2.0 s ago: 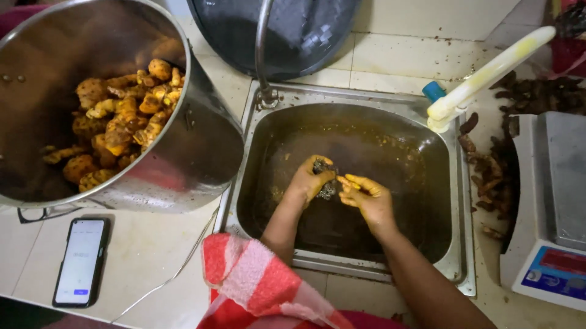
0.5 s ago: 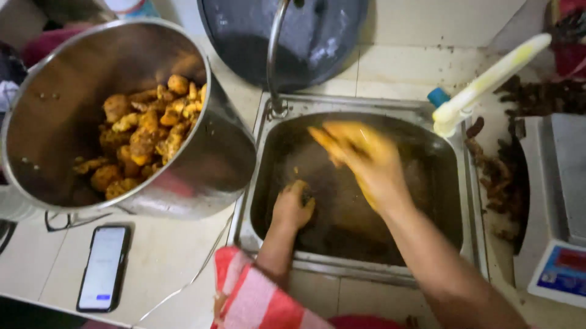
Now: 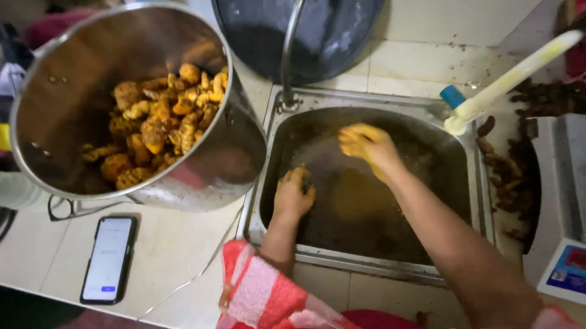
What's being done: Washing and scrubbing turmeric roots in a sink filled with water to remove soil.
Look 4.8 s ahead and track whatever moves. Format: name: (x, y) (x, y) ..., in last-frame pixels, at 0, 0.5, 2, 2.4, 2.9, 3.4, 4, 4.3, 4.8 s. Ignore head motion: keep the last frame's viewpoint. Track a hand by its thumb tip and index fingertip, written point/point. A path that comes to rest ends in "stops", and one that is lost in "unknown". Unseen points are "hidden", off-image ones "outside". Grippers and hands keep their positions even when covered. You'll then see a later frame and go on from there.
steel wool scrubber: (306, 186) (310, 184) (309, 188) (340, 174) (340, 176) (339, 178) hidden hidden hidden
left hand: (313, 186)/(308, 175) (317, 187)/(311, 175) (318, 189)/(309, 175) (347, 169)/(340, 155) (378, 200)/(379, 193) (348, 174)/(336, 163) (359, 170)/(357, 159) (351, 164)/(355, 160) (379, 184)/(373, 169)
right hand: (351, 132)/(347, 128) (352, 189)/(367, 198) (337, 207)/(336, 189) (378, 172)/(362, 166) (377, 175)/(366, 176) (395, 170)/(370, 167) (394, 169)/(362, 168) (390, 167)/(363, 175) (375, 181)/(369, 177)

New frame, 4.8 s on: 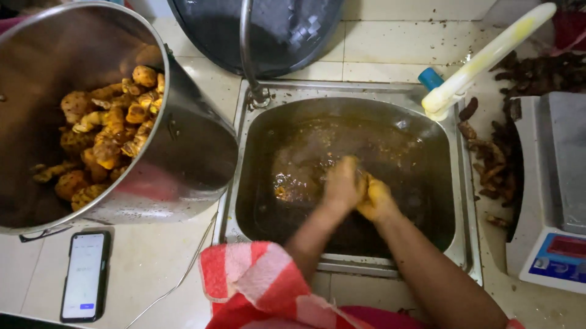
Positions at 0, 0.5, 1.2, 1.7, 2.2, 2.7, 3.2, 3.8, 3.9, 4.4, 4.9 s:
steel wool scrubber: hidden hidden hidden (350, 166) (363, 178) (346, 178) (339, 178) (338, 176) (338, 176) (324, 165) (352, 167)
handful of small turmeric pieces: (352, 185) (353, 184) (358, 182) (363, 185) (363, 182) (363, 179) (363, 176) (363, 169) (364, 170) (347, 175) (351, 175)
left hand: (362, 176)/(356, 161) (335, 157)/(329, 146) (345, 160)/(341, 143) (357, 172)/(349, 153) (366, 185)/(362, 172) (361, 172)/(342, 163) (344, 165)/(337, 161) (342, 161)/(334, 164) (342, 163)/(335, 164) (325, 155)/(307, 157) (357, 170)/(347, 151)
right hand: (360, 173)/(354, 169) (359, 170)/(353, 178) (360, 169)/(360, 186) (364, 167)/(360, 176) (367, 165)/(356, 167) (370, 158)/(363, 171) (362, 164)/(364, 169) (355, 159)/(360, 167) (355, 160)/(361, 166) (355, 157)/(349, 163) (362, 161)/(358, 171)

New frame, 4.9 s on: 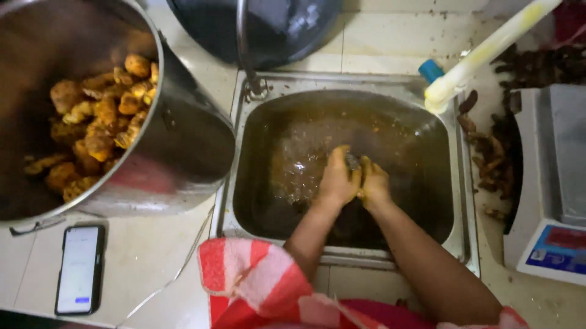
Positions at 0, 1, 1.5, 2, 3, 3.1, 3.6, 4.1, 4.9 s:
steel wool scrubber: (352, 163) (333, 163) (302, 150) (343, 156) (345, 152) (347, 151) (312, 156) (341, 161) (346, 164)
handful of small turmeric pieces: (351, 172) (357, 173) (353, 168) (353, 184) (355, 185) (355, 186) (356, 177) (352, 179) (357, 184)
left hand: (356, 166)/(347, 147) (340, 149)/(317, 145) (312, 159)/(292, 145) (349, 170)/(344, 149) (352, 166)/(340, 147) (355, 164)/(345, 146) (321, 165)/(313, 151) (340, 169)/(343, 149) (348, 173)/(347, 151)
right hand: (362, 157)/(357, 167) (357, 164)/(355, 162) (355, 164)/(354, 160) (350, 176)/(346, 170) (353, 170)/(353, 175) (350, 169)/(348, 174) (355, 167)/(354, 165) (348, 167)/(348, 159) (359, 166)/(360, 177)

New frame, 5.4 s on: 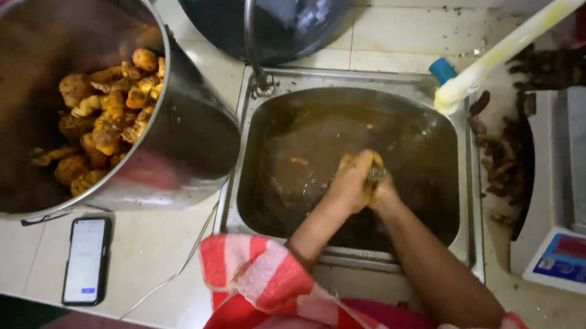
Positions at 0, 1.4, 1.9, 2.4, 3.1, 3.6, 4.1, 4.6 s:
steel wool scrubber: (375, 175) (323, 165) (338, 156) (325, 168) (329, 174) (308, 180) (277, 172) (283, 176)
handful of small turmeric pieces: hidden (372, 175) (349, 179) (355, 168) (341, 177) (278, 114) hidden hidden
left hand: (372, 183)/(379, 164) (332, 175)/(326, 157) (338, 158)/(332, 143) (325, 158)/(324, 149) (344, 155)/(339, 152) (314, 189)/(307, 173) (285, 167)/(269, 152) (289, 166)/(274, 153)
right hand: (367, 169)/(363, 179) (388, 153)/(377, 161) (349, 172)/(346, 165) (359, 172)/(361, 162) (336, 182)/(339, 172) (256, 126)/(264, 100) (319, 158)/(314, 156) (335, 178)/(316, 204)

